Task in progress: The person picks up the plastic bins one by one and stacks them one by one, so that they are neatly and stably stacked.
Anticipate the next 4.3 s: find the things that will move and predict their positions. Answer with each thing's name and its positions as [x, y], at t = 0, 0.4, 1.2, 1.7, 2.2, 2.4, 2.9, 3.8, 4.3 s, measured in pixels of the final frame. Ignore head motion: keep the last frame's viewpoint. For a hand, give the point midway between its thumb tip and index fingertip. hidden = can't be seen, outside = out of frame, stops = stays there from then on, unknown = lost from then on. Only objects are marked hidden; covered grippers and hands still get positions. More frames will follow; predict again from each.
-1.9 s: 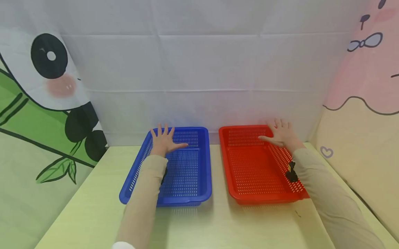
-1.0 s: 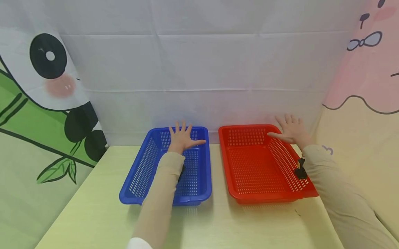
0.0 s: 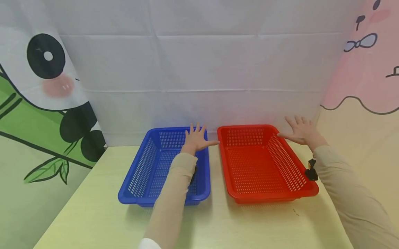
right hand: [275, 125] [279, 126] [281, 128] [280, 132] [281, 137] [283, 139] [285, 143] [283, 151] [283, 152]

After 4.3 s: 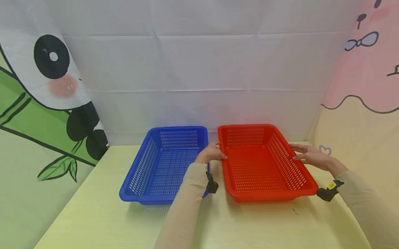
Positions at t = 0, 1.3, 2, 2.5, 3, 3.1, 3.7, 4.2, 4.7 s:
red plastic basket: [260, 163] [259, 160] [256, 152] [251, 147] [243, 143] [242, 143] [225, 141] [217, 139] [202, 139]
left hand: [219, 150] [219, 146] [212, 138] [206, 133] [198, 129] [196, 129] [180, 125] [171, 125] [158, 125]
right hand: [283, 152] [284, 148] [282, 141] [277, 135] [269, 131] [268, 130] [254, 126] [246, 123] [234, 123]

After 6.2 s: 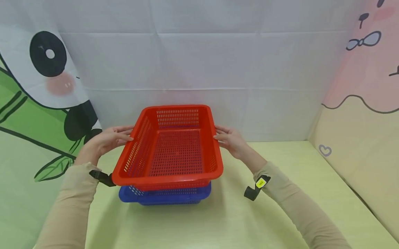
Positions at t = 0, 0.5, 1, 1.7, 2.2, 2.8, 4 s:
red plastic basket: [173, 147] [170, 151] [170, 155] [170, 159] [170, 163] [169, 164] [171, 167]
left hand: [130, 131] [128, 136] [130, 140] [131, 144] [132, 149] [131, 152] [127, 151]
right hand: [207, 130] [204, 134] [202, 140] [202, 146] [201, 149] [200, 150] [204, 150]

